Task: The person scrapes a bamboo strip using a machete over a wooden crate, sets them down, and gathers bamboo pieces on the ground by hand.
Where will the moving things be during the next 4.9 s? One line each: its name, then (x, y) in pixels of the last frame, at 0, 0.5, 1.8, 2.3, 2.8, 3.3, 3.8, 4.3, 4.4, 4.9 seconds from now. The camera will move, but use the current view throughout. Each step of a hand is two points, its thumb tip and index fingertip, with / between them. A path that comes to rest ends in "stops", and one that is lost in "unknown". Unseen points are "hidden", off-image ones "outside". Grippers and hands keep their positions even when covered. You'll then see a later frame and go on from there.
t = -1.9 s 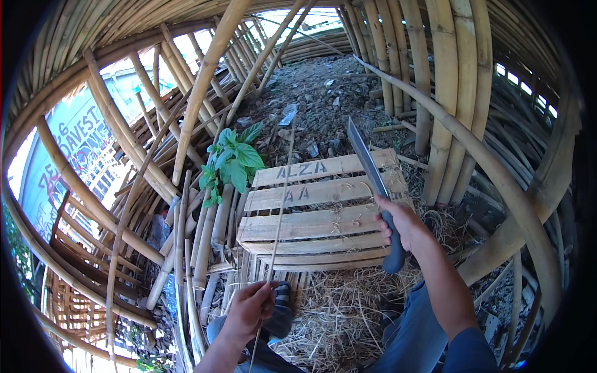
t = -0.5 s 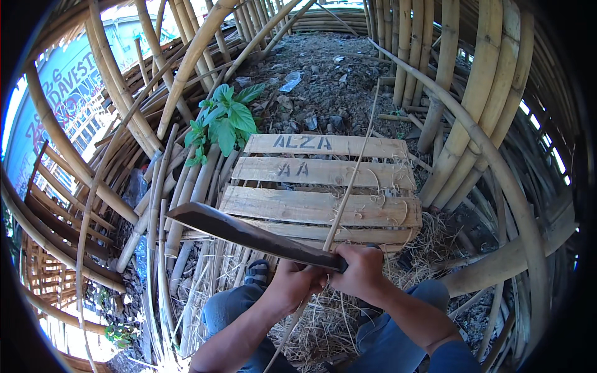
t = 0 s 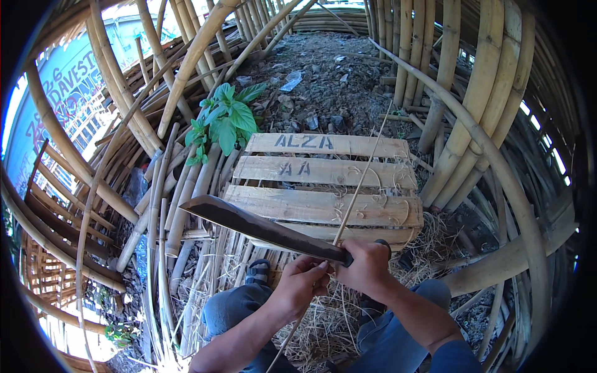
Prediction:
machete with dark handle: (278, 235) (271, 251) (282, 229) (271, 254) (285, 247) (349, 172) (271, 245) (270, 244) (266, 252) (284, 222)
thin bamboo strip: (341, 228) (342, 216) (330, 211) (333, 213) (327, 209) (314, 206) (326, 209) (341, 212) (339, 213) (330, 209)
left hand: (326, 260)/(331, 261) (325, 269)/(328, 262) (313, 268)/(312, 265) (315, 266)/(318, 264) (310, 263)/(312, 262) (298, 266)/(295, 264) (311, 264)/(317, 269) (315, 267)/(324, 271) (314, 267)/(324, 268) (307, 263)/(319, 268)
right hand: (335, 262)/(342, 252) (335, 269)/(342, 259) (349, 256)/(354, 249) (342, 267)/(347, 257) (346, 259)/(355, 247) (387, 220)/(391, 219) (339, 267)/(344, 257) (338, 266)/(345, 258) (338, 264)/(346, 256) (345, 255)/(351, 246)

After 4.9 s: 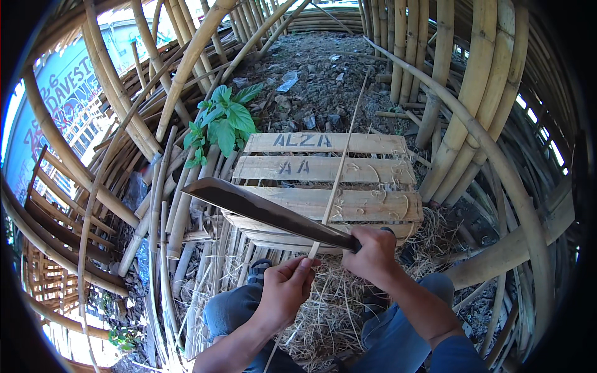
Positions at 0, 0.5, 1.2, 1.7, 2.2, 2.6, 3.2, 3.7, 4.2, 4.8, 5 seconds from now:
machete with dark handle: (285, 220) (281, 239) (308, 199) (287, 238) (319, 190) (289, 224) (277, 243) (301, 204) (284, 220) (291, 219) (314, 185)
thin bamboo strip: (330, 205) (330, 204) (322, 210) (323, 209) (324, 213) (316, 213) (317, 205) (315, 217) (315, 207) (321, 207) (321, 210)
left hand: (309, 259)/(320, 264) (308, 256)/(320, 267) (299, 260)/(311, 270) (300, 260)/(313, 273) (295, 268)/(308, 281) (292, 267)/(304, 279) (290, 271)/(301, 284) (289, 272)/(299, 287) (288, 269)/(298, 284) (290, 275)/(300, 289) (291, 276)/(300, 290)
right hand: (347, 251)/(352, 242) (346, 252)/(354, 243) (361, 236)/(365, 231) (348, 250)/(355, 239) (365, 229)/(370, 225) (346, 246)/(350, 240) (342, 254)/(347, 245) (350, 231)/(356, 228) (342, 239)/(349, 232) (352, 234)/(356, 229) (359, 225)/(363, 221)

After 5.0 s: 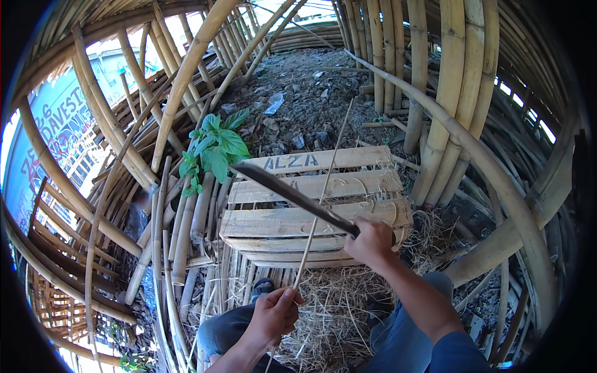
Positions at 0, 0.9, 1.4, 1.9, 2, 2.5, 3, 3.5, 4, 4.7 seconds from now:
machete with dark handle: (306, 203) (304, 215) (329, 188) (378, 157) (386, 158) (388, 146) (389, 149) (380, 149) (378, 145) (380, 155)
thin bamboo strip: (313, 226) (318, 232) (326, 227) (282, 248) (264, 242) (245, 274) (244, 269) (190, 242) (189, 233) (214, 222)
left hand: (291, 290)/(301, 303) (294, 292)/(302, 304) (292, 300)/(300, 310) (240, 353)/(245, 356) (224, 360)/(231, 362) (207, 331)/(206, 331) (186, 316)/(183, 321) (160, 272)/(157, 276) (155, 265)/(151, 270) (146, 263)/(144, 274)
right hand: (353, 236)/(357, 232) (353, 241)/(358, 237) (370, 223)/(373, 222) (394, 195)/(397, 193) (397, 195)/(402, 193) (385, 193)/(392, 192) (387, 183)/(389, 196) (378, 188)/(383, 193) (374, 191)/(383, 188) (372, 190)/(386, 180)

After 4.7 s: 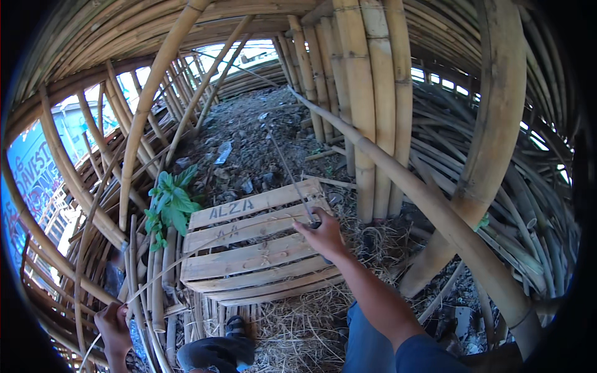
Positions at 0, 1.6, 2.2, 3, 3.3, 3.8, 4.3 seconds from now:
machete with dark handle: (298, 191) (246, 233) (264, 255) stops
thin bamboo strip: (168, 269) (264, 246) (274, 273) (272, 278) (267, 286) (274, 279) (268, 290)
left hand: (120, 304)/(121, 314) (259, 284)/(270, 287) (274, 283)/(285, 289) (272, 300)/(280, 310) (265, 307)/(273, 317) (274, 299)/(282, 309) (269, 324)/(278, 336)
right hand: (296, 224)/(310, 211) (255, 271)/(266, 278) (280, 269)/(294, 254) (278, 272)/(290, 258) (277, 274)/(289, 259) (280, 278)/(292, 257) (277, 273)/(291, 259)

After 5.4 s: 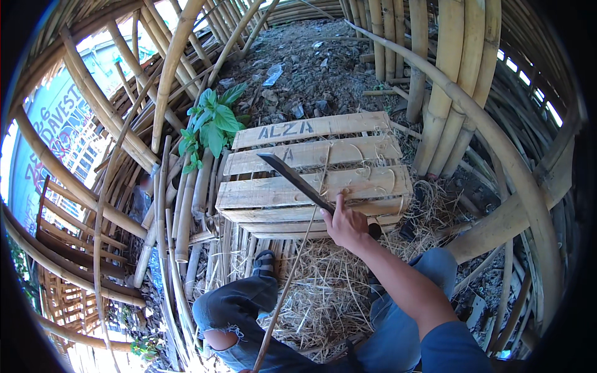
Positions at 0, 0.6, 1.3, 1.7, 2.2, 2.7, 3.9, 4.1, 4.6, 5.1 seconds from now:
machete with dark handle: (308, 190) (310, 185) (319, 205) (423, 192) (389, 189) (430, 187) (285, 214) (280, 230) stops
thin bamboo strip: (292, 272) (248, 312) (191, 175) (225, 186) (275, 187) (267, 201) (322, 202) (323, 205) (324, 201) (318, 199)
left hand: outside outside (177, 330)/(189, 333) (211, 265)/(225, 282) (268, 235)/(279, 246) (267, 236)/(279, 246) (316, 250)/(324, 253) (316, 252)/(323, 255) (314, 254)/(322, 258) (309, 255)/(317, 259)
right hand: (325, 212)/(341, 198) (326, 207)/(343, 193) (329, 222)/(336, 231) (418, 198)/(415, 212) (394, 218)/(407, 210) (424, 202)/(429, 210) (333, 234)/(343, 227) stops

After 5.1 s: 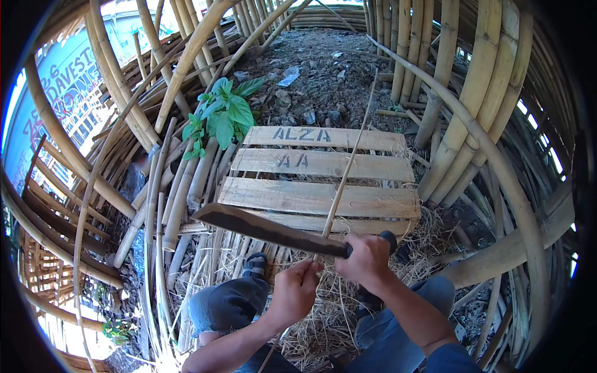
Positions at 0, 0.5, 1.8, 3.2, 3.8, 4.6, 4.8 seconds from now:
machete with dark handle: (287, 236) (290, 227) (284, 241) (301, 205) (310, 201) (287, 223) (290, 225)
left hand: (316, 266)/(323, 270) (319, 269)/(325, 273) (314, 264)/(322, 275) (312, 265)/(322, 275) (315, 270)/(323, 280) (313, 267)/(313, 267) (311, 271)/(310, 267)
right hand: (341, 248)/(349, 244) (343, 245)/(350, 243) (336, 256)/(343, 248) (338, 248)/(346, 243) (352, 232)/(359, 233) (338, 247)/(346, 242) (338, 247)/(348, 240)

